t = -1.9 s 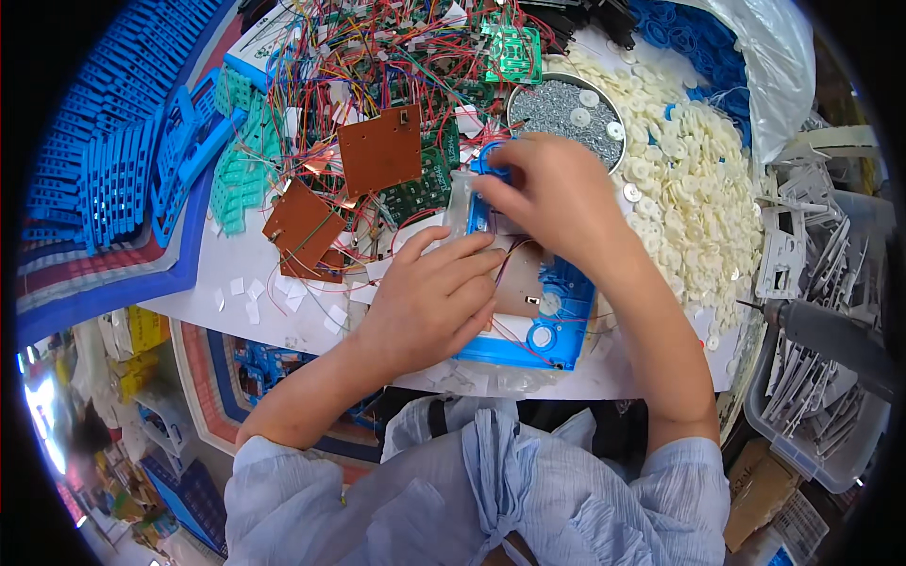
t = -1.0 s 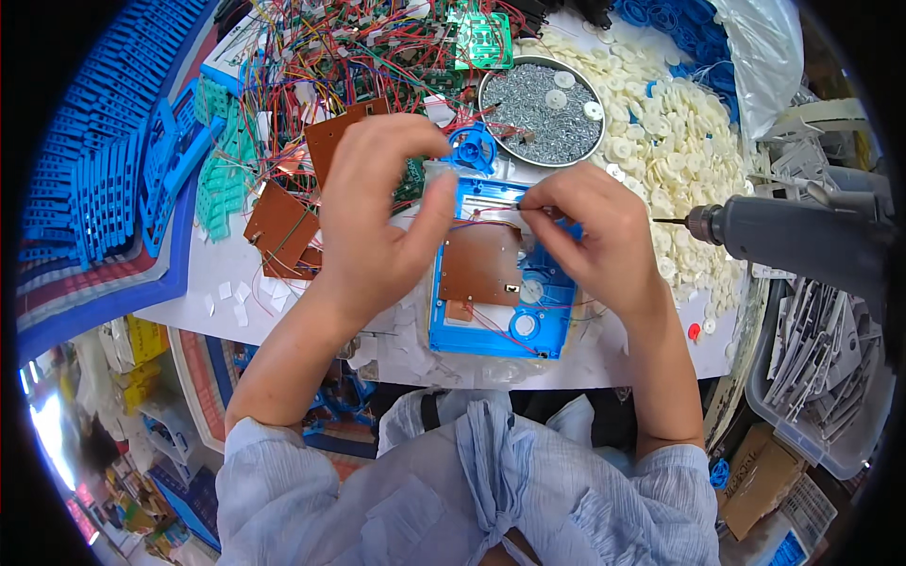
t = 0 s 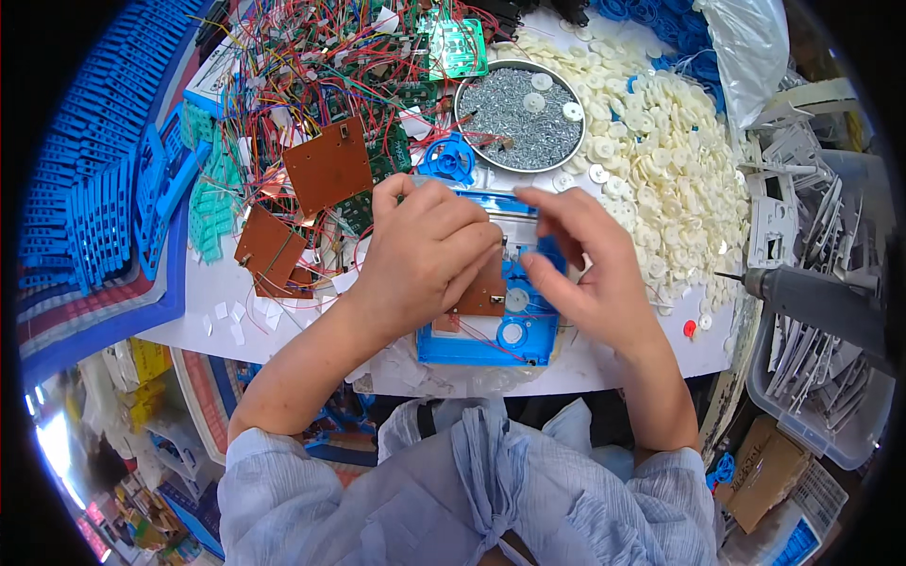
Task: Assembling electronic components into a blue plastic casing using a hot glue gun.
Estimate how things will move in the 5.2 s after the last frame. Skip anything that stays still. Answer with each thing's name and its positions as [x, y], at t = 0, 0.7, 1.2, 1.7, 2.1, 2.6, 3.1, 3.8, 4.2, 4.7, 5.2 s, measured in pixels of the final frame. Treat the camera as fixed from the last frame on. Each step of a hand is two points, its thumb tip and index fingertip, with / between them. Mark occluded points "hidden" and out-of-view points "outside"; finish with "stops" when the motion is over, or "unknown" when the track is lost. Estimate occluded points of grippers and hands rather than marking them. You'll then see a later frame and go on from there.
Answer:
small switch on red wires: [503, 242] [489, 244] [450, 208] [448, 196] [476, 236] [481, 250] hidden hidden hidden hidden [490, 264]
black plastic roller housing: hidden hidden [598, 61] [509, 281] [514, 293] [505, 280] [504, 282] [522, 287] [493, 289] [492, 291] [492, 284]
left hand: [484, 246]/[492, 236] [473, 253]/[474, 238] [440, 219]/[441, 211] [437, 210]/[439, 202] [459, 242]/[460, 233] [462, 256]/[474, 241] [465, 263]/[470, 252] [451, 299]/[451, 277] [457, 294]/[464, 275] [480, 260]/[469, 258] [539, 139]/[531, 135]
right hand: [534, 263]/[524, 204] [573, 20]/outside [645, 62]/[645, 35] [506, 255]/[505, 188] [538, 311]/[538, 266] [526, 311]/[528, 256] [525, 309]/[525, 258] [516, 312]/[502, 255] [525, 316]/[499, 267] [520, 316]/[492, 261] [540, 332]/[542, 266]

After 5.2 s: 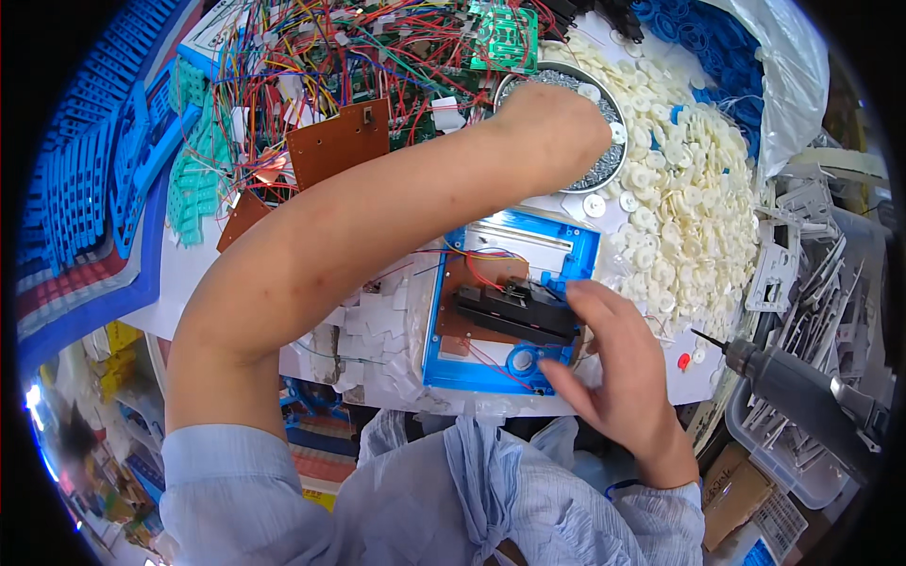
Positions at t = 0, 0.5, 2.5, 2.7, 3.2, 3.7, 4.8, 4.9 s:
black plastic roller housing: [515, 311] [515, 311] [521, 310] [520, 311] [530, 314] [522, 262] [551, 246] [551, 246]
gray electric screwdriver: [804, 400] [811, 359] [696, 438] [688, 451] [734, 434] [753, 429] stops
left hand: [576, 153]/[568, 146] [597, 146]/[580, 136] [493, 344]/[498, 299] [491, 341]/[503, 299] [492, 332]/[507, 292] [491, 262]/[487, 214] [507, 272]/[517, 227] [527, 251]/[536, 212]
right hand: [555, 363]/[573, 301] [843, 443]/[883, 280] [562, 512]/[612, 411] [519, 502]/[577, 415] outside/[730, 367] [551, 304]/[567, 257] [634, 273]/[630, 215] [666, 281]/[657, 208]

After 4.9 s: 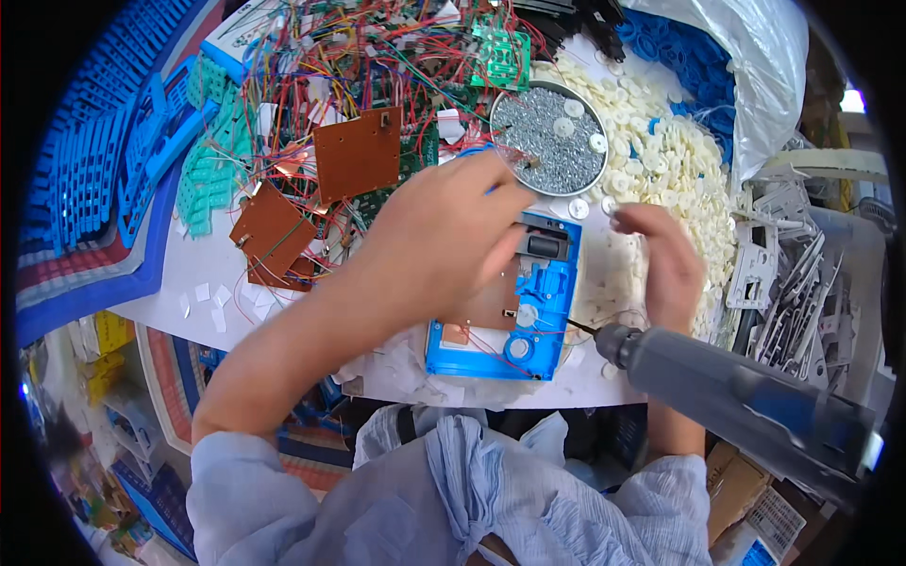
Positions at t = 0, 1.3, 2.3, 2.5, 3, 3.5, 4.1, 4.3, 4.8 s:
blue plastic casing with brown circuit board: [505, 291] [505, 291] [444, 326] [258, 432] [267, 395] hidden hidden hidden hidden
black plastic roller housing: [535, 241] [535, 241] [379, 307] [216, 404] hidden hidden hidden hidden hidden
gray electric screwdriver: [739, 396] [762, 262] [821, 256] stops
blue spoked wheel knob: [476, 153] [476, 153] [476, 153] [476, 153] [476, 153] [466, 172] [523, 306] [516, 304] [524, 314]
left hand: [515, 246]/[522, 210] [549, 254]/[558, 227] [398, 354]/[387, 267] [231, 430]/[220, 364] [258, 403]/[253, 386] [378, 403]/[384, 383] [496, 369]/[520, 330] [490, 374]/[511, 331] [294, 272]/[294, 247]
right hand: [641, 267]/[630, 204] [688, 235]/[717, 135] [834, 394]/[871, 344] [634, 238]/[638, 203] [647, 62]/[644, 42] [501, 133]/[511, 117] [534, 302]/[550, 303] [533, 303]/[546, 296] [662, 530]/[639, 494]

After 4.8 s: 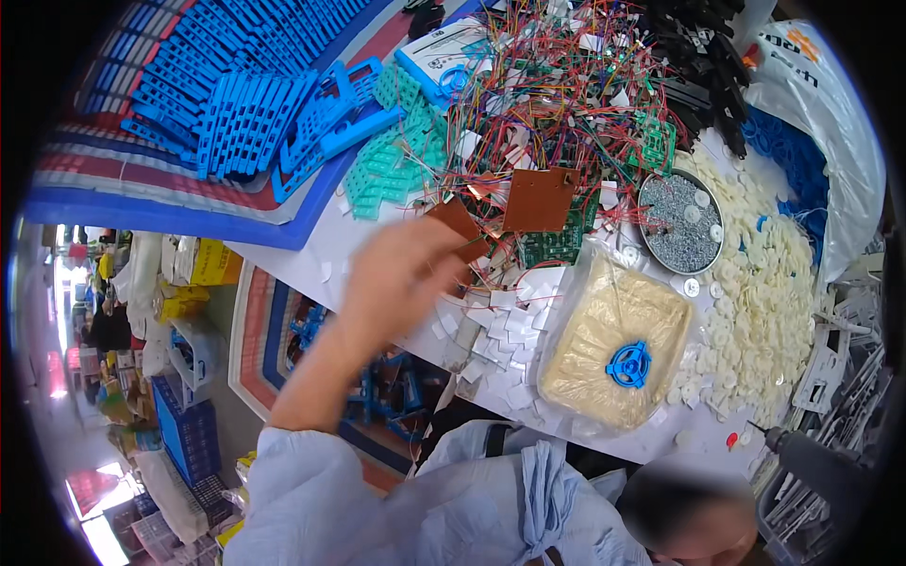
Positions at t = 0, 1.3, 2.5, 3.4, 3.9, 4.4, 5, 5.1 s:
blue plastic casing with keypad holes: hidden [285, 107] [559, 349] [575, 386] [626, 356] [584, 353] [581, 369] [577, 369]
white printed faceplate: hidden hidden [651, 379] [665, 479] [581, 458] [552, 377] stops
left hand: [452, 277]/[460, 256] [245, 154]/[236, 126] [517, 338]/[518, 300] [574, 355]/[597, 332] [561, 311]/[592, 343] [494, 372]/[532, 321] [507, 366]/[510, 308] [499, 367]/[504, 310]
right hand: outside/[677, 543] [839, 329]/[853, 310] [705, 397]/[686, 376] [703, 458]/[699, 454] [547, 428]/[568, 400] [677, 405]/[734, 319] [590, 440]/[618, 357] [583, 440]/[614, 359]

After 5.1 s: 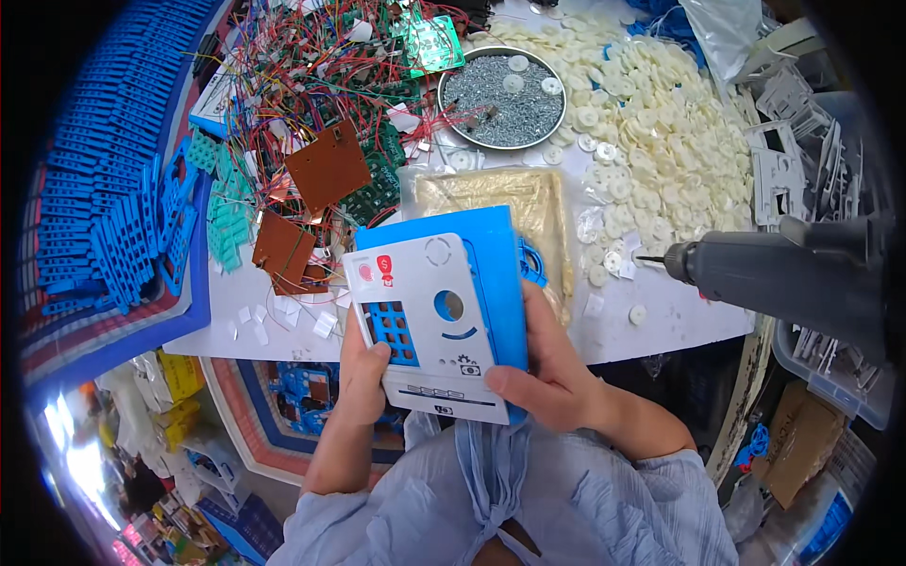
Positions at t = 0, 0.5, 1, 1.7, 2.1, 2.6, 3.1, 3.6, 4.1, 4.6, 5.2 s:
blue plastic casing with keypad holes: [456, 303] [440, 299] [436, 305] [429, 314] [428, 312] [430, 316] [430, 316] [418, 316] [405, 296] [420, 288] [491, 278]
white printed faceplate: [426, 328] [411, 337] [406, 342] [405, 351] [394, 353] [400, 358] [398, 356] [396, 357] [388, 321] [406, 311] [485, 273]
left hand: [378, 338]/[375, 281] [376, 352]/[369, 293] [366, 362]/[365, 305] [371, 376]/[368, 313] [355, 380]/[351, 328] [337, 369]/[363, 344] [339, 365]/[357, 331] [324, 366]/[329, 317] [309, 331]/[320, 282] [344, 325]/[331, 258] [413, 299]/[458, 271]
right hand: [483, 377]/[481, 275] [468, 386]/[468, 279] [461, 389]/[460, 289] [456, 397]/[456, 289] [452, 396]/[454, 293] [451, 395]/[454, 293] [450, 398]/[454, 294] [446, 409]/[443, 297] [465, 409]/[440, 312] [479, 378]/[462, 297] [567, 270]/[536, 225]

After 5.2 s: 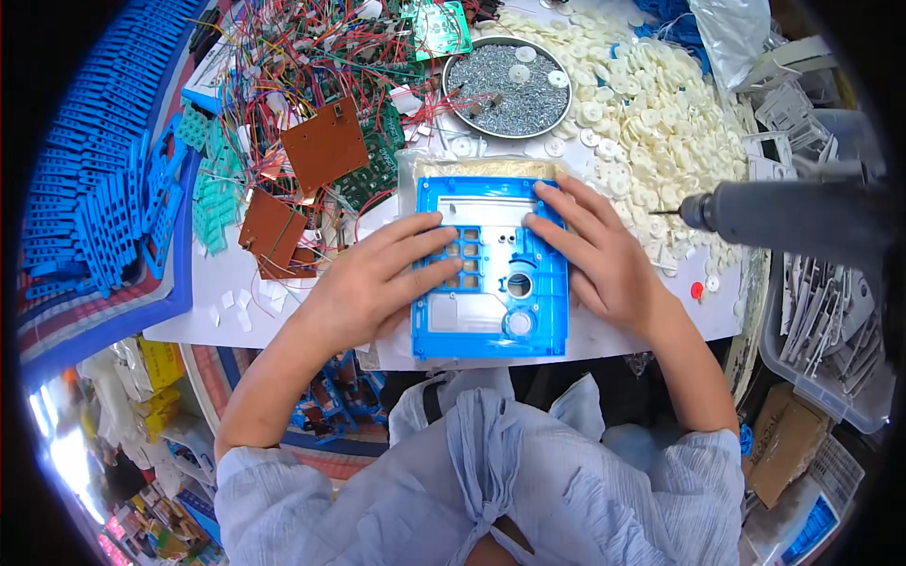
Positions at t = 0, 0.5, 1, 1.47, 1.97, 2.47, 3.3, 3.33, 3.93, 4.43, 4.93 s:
gray electric screwdriver: [793, 218] [793, 218] [793, 218] [793, 218] [793, 218] [793, 218] [793, 218] [793, 218] [781, 269] [778, 178] [754, 187]
blue plastic casing with keypad holes: [490, 266] [488, 242] stops
white printed faceplate: [484, 260] [486, 233] [487, 214] stops
small white plastic disc: hidden hidden hidden [537, 235] [531, 262] [518, 257] [522, 258] [524, 258] [518, 257] stops
left hand: [406, 285]/[456, 257] [422, 303]/[457, 248] [450, 301]/[472, 239] [514, 267]/[513, 245] [485, 286]/[496, 258] [483, 291]/[513, 265] [483, 298]/[513, 271] [484, 299]/[514, 271] [489, 307]/[515, 269] [524, 100]/[519, 93] [541, 87]/[528, 82]
right hand: [564, 262]/[537, 214] [534, 277]/[529, 193] [594, 123]/[596, 107] [547, 237]/[536, 211] [543, 265]/[559, 268] [531, 258]/[555, 256] [589, 247]/[607, 245] [595, 257]/[613, 254] [754, 287]/[774, 246] [838, 204]/[795, 77] [779, 199]/[735, 93]

